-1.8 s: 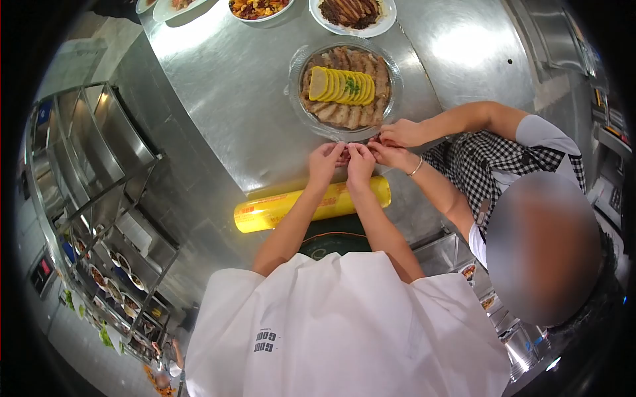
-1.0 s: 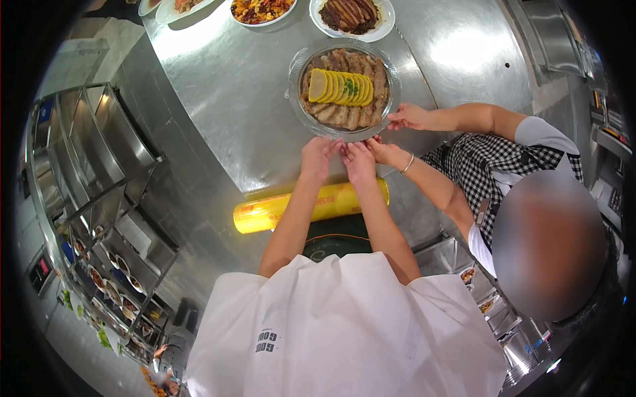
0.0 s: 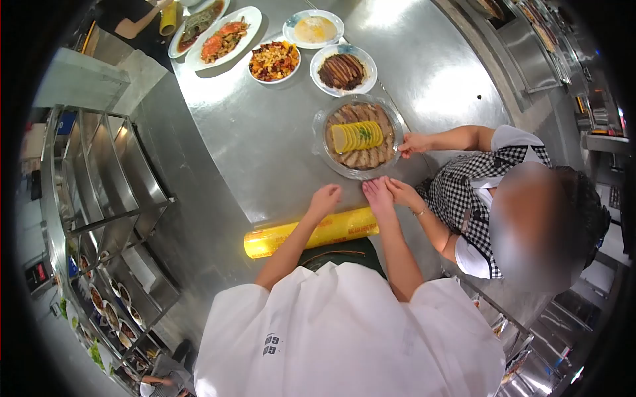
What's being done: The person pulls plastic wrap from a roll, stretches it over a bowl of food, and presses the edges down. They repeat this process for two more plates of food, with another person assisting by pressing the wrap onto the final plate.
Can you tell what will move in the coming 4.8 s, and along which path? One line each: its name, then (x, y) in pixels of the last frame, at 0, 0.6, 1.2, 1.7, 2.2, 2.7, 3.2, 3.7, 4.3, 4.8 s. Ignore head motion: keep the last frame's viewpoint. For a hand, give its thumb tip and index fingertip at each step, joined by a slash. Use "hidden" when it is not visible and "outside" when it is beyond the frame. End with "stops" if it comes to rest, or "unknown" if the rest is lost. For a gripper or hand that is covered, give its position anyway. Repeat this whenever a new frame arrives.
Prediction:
yellow plastic wrap roll: (316, 231) (305, 221) (307, 226) (305, 237) (308, 234) (308, 232) (307, 213) (303, 211) (303, 217) (304, 216)
white and blue bowl of braised pork slices: (344, 70) (344, 70) (335, 85) (302, 146) (296, 148) stops
left hand: (339, 188)/(340, 189) (289, 222)/(284, 212) (276, 227)/(272, 219) (267, 241)/(265, 236) (270, 236)/(268, 233) (266, 240)/(266, 235) (267, 221)/(266, 217) (270, 225)/(270, 221) (281, 239)/(279, 236) (279, 238)/(276, 235)
right hand: (380, 174)/(372, 175) (317, 131)/(317, 133) (329, 106)/(333, 105) (319, 176)/(317, 173) (311, 229)/(311, 220) (284, 238)/(281, 230) (275, 217)/(277, 214) (278, 219)/(277, 213) (287, 237)/(286, 233) (298, 238)/(298, 233)

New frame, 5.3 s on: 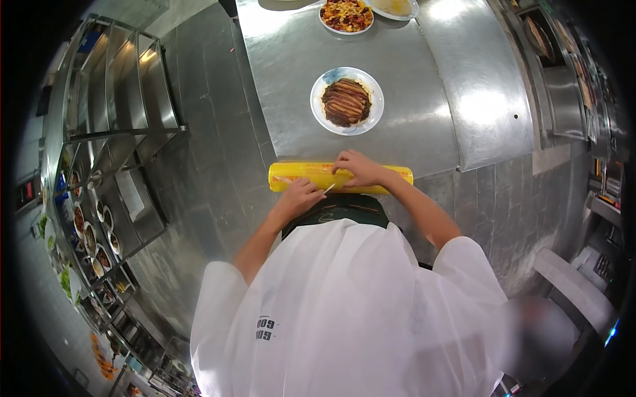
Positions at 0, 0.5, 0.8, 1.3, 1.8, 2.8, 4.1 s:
left hand: (322, 198)/(320, 195) (342, 200)/(340, 193) (346, 198)/(342, 192) (347, 196)/(346, 191) (346, 197)/(345, 193) (343, 201)/(342, 197) (343, 201)/(343, 197)
right hand: (342, 182)/(341, 173) (342, 206)/(346, 203) (368, 174)/(370, 168) (385, 173)/(386, 166) (401, 180)/(399, 171) (408, 172)/(407, 169) (409, 173)/(408, 174)

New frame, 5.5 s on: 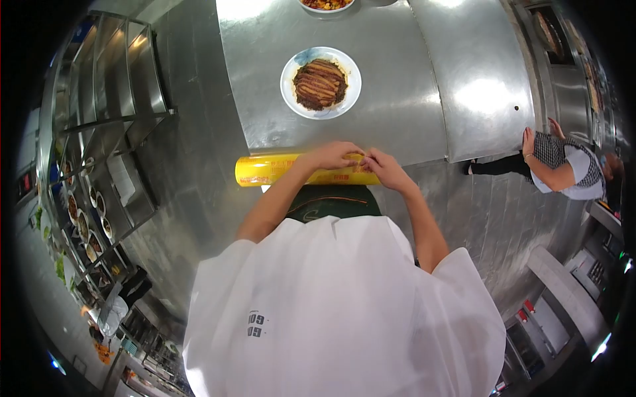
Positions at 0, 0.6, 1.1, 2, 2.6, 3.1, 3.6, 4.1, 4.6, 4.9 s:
yellow plastic wrap roll: (312, 170) (316, 168) (315, 167) (310, 161) (307, 158) (308, 153) (306, 156) (308, 152) (315, 173) (318, 171)
left hand: (356, 165)/(359, 157) (353, 171)/(352, 168) (338, 170)/(340, 161) (327, 175)/(331, 167) (273, 164)/(267, 156) (269, 165)/(263, 158) (265, 175)/(259, 174) (270, 165)/(262, 161) (281, 205)/(270, 203) (283, 198)/(268, 198)
right hand: (367, 159)/(367, 162) (358, 176)/(365, 167) (354, 180)/(353, 175) (343, 170)/(339, 164) (343, 165)/(337, 161) (347, 159)/(341, 157) (347, 160)/(341, 158) (349, 158)/(346, 155) (362, 178)/(363, 172) (345, 171)/(349, 162)

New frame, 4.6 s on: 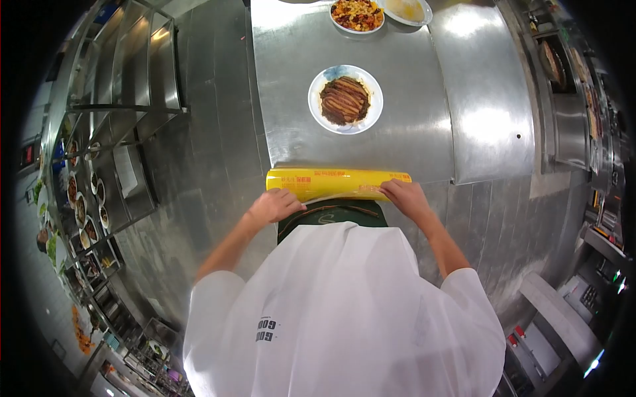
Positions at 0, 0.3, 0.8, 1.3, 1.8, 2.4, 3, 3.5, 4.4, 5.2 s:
yellow plastic wrap roll: (339, 184) (341, 182) (337, 181) (341, 180) (338, 178) (337, 176) (341, 175) (341, 171) (341, 167) (357, 190)
left hand: (302, 211)/(292, 208) (305, 204)/(291, 203) (303, 206)/(289, 205) (304, 214)/(291, 212) (302, 211)/(289, 208) (303, 212)/(290, 209) (301, 199)/(288, 198) (300, 193)/(288, 194) (297, 242)/(274, 246) (275, 378)/(228, 349)
right hand: (382, 192)/(383, 186) (365, 185)/(368, 177) (377, 197)/(362, 193) (380, 205)/(365, 205) (357, 166)/(350, 181) (362, 182)/(349, 165) (378, 188)/(376, 180) (376, 186)/(376, 179) (412, 219)/(412, 218) (479, 284)/(480, 297)

